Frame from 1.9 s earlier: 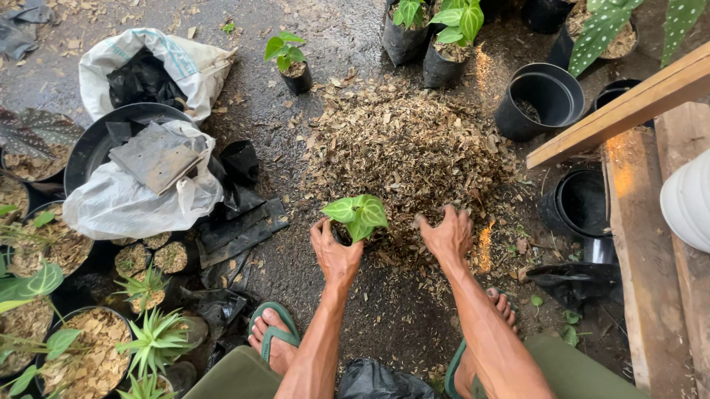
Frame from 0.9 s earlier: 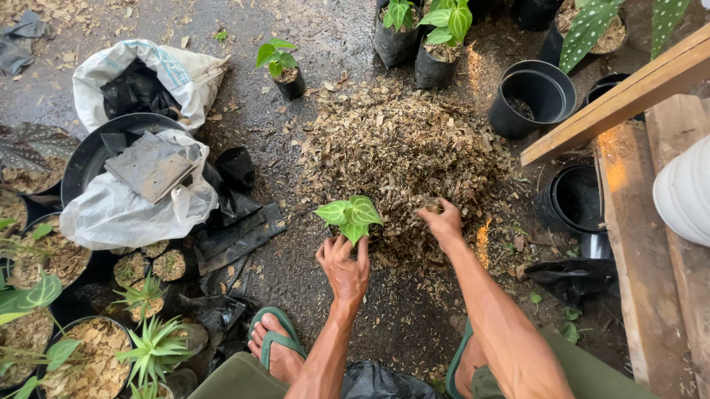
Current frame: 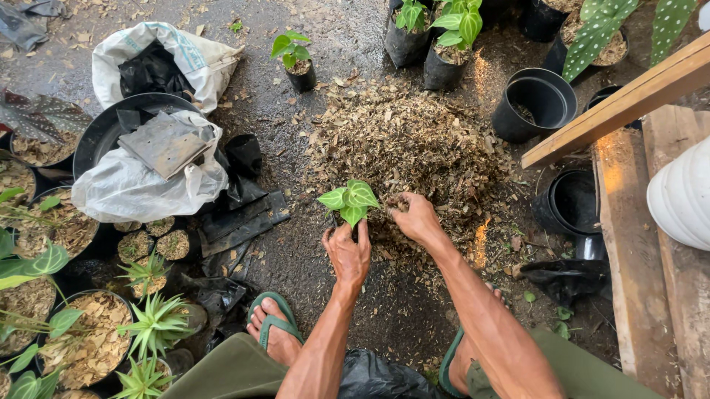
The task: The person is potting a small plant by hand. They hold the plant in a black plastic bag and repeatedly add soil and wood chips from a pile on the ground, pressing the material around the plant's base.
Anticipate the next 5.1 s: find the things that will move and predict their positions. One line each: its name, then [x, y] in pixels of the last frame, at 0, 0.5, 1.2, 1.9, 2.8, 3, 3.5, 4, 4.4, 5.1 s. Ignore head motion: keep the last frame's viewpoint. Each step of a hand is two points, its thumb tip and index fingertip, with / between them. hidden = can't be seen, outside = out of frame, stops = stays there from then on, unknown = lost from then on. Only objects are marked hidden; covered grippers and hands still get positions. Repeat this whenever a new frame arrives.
small green plant in black plastic bag: [352, 212] [353, 211] [354, 215] [357, 220] [355, 221] [355, 219] [356, 222] [363, 220] [362, 218] [365, 214]
left hand: [361, 222]/[364, 224] [363, 225]/[363, 226] [361, 225]/[363, 229] [366, 256]/[365, 242] [361, 251]/[359, 246] [365, 251]/[358, 242] [345, 238]/[339, 244] [364, 243]/[361, 239] [373, 242]/[368, 243] [374, 236]/[367, 227]
right hand: [394, 214]/[400, 197] [406, 231]/[388, 218] [403, 241]/[387, 229] [395, 250]/[380, 229] [398, 258]/[371, 243] [398, 249]/[381, 244] [381, 224]/[390, 227] [408, 237]/[409, 237] [410, 239]/[406, 240] [404, 227]/[397, 223]

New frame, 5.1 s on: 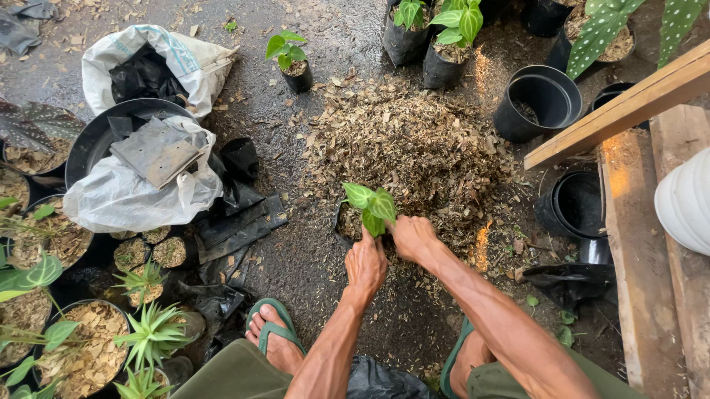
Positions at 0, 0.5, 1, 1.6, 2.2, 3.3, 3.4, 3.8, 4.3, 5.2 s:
left hand: [374, 239]/[367, 229] [373, 240]/[377, 240] [338, 239]/[328, 227] [346, 243]/[340, 252] [363, 239]/[342, 227] [383, 259]/[368, 244] [391, 260]/[375, 241] [395, 246]/[373, 226] [371, 244]/[362, 225] [368, 242]/[362, 218]
right hand: [404, 229]/[397, 224] [411, 239]/[400, 233] [393, 219]/[401, 217] [387, 220]/[391, 223] [385, 225]/[374, 206] [405, 200]/[414, 179] [400, 222]/[409, 188] [431, 193]/[425, 194] [387, 222]/[381, 204] [384, 216]/[391, 213]

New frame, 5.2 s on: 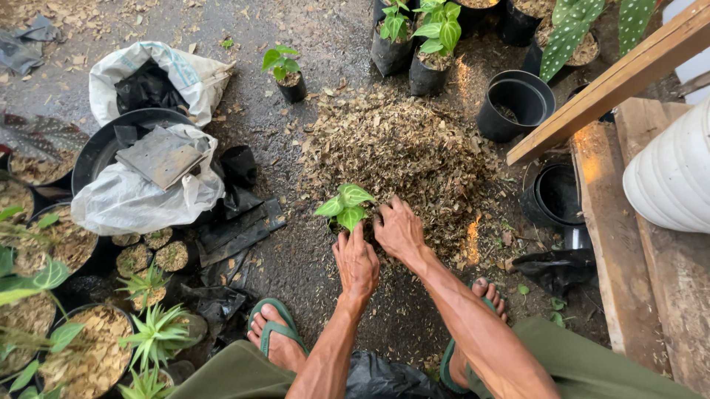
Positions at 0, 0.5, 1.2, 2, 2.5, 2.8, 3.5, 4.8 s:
left hand: [364, 243]/[358, 219] [363, 247]/[358, 225] [371, 246]/[364, 225] [369, 246]/[353, 242] [350, 232]/[336, 223] [351, 232]/[341, 229] [350, 240]/[342, 234] [325, 250]/[328, 259]
right hand: [378, 218]/[384, 216] [374, 214]/[380, 208] [405, 239]/[383, 215] [384, 230]/[387, 218] [384, 215]/[383, 211] [375, 215]/[370, 217] [375, 237]/[380, 245] [402, 255]/[393, 253]

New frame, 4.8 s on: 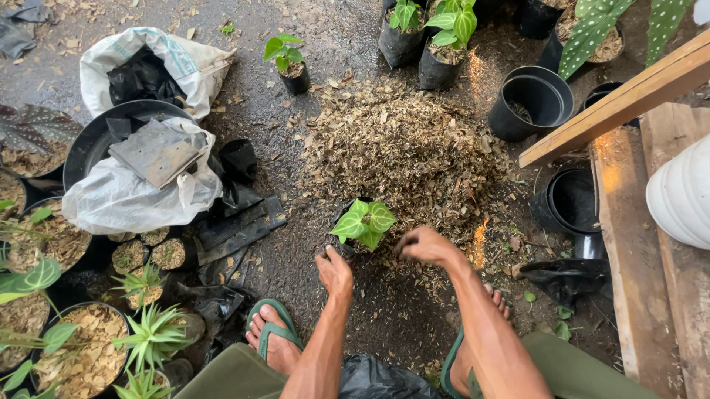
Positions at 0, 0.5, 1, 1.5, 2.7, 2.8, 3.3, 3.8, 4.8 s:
small green plant in black plastic bag: [359, 226] [359, 226] [359, 226] [359, 226] [359, 226] [359, 226] [359, 226] [354, 212] [355, 211]
left hand: [327, 246]/[330, 255] [338, 244]/[351, 246] [338, 249]/[345, 251] [339, 247]/[343, 253] [381, 246]/[376, 249] [382, 244]/[382, 250] [383, 233]/[374, 221] [367, 227]/[368, 216] [358, 221]/[366, 215]
right hand: [405, 255]/[396, 251] [398, 230]/[396, 214] [402, 226]/[396, 196] [429, 182]/[452, 168] [402, 250]/[445, 216] [404, 234]/[440, 206] [438, 192]/[435, 185] [404, 216]/[411, 199] [404, 216]/[405, 208]

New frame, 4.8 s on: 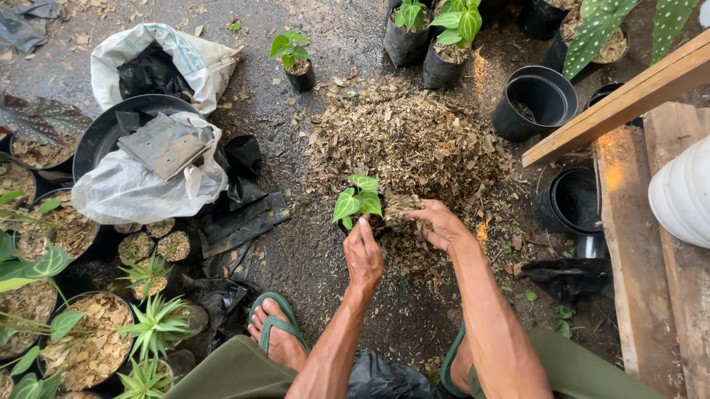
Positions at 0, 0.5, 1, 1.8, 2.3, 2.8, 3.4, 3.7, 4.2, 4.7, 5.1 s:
left hand: [360, 218]/[368, 213] [365, 222]/[371, 214] [378, 236]/[371, 225] [376, 237]/[373, 226] [353, 240]/[359, 234] [373, 240]/[362, 232] [369, 235]/[358, 217] [366, 236]/[355, 223] [361, 234]/[348, 225] [347, 234]/[347, 218] [351, 237]/[350, 216]
right hand: [407, 214]/[408, 207] [411, 225]/[393, 200] [407, 206]/[397, 191] [407, 228]/[395, 222] [395, 249]/[382, 233] [414, 218]/[411, 209] [419, 208]/[418, 208] [433, 209]/[419, 202] [430, 211]/[418, 211] [382, 239]/[376, 225] [388, 226]/[379, 207]

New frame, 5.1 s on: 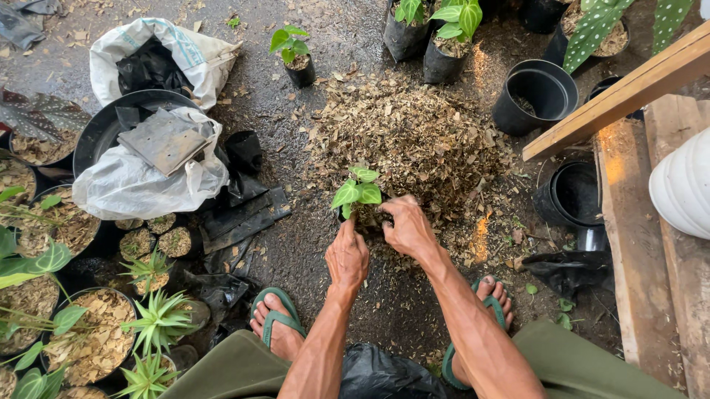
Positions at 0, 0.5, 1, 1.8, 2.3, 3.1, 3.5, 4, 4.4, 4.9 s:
left hand: [352, 233]/[351, 211] [362, 239]/[361, 225] [372, 239]/[362, 227] [355, 216]/[351, 199] [343, 215]/[330, 200] [347, 226]/[337, 213] [353, 228]/[350, 217] [352, 227]/[342, 217] [369, 251]/[364, 238] [368, 241]/[364, 237]
right hand: [388, 221]/[379, 202] [389, 237]/[389, 217] [386, 230]/[391, 224] [386, 218]/[387, 205] [386, 214]/[399, 213] [382, 216]/[385, 218] [377, 225]/[380, 202] [380, 225]/[379, 206] [389, 243]/[378, 225] [397, 247]/[380, 235]

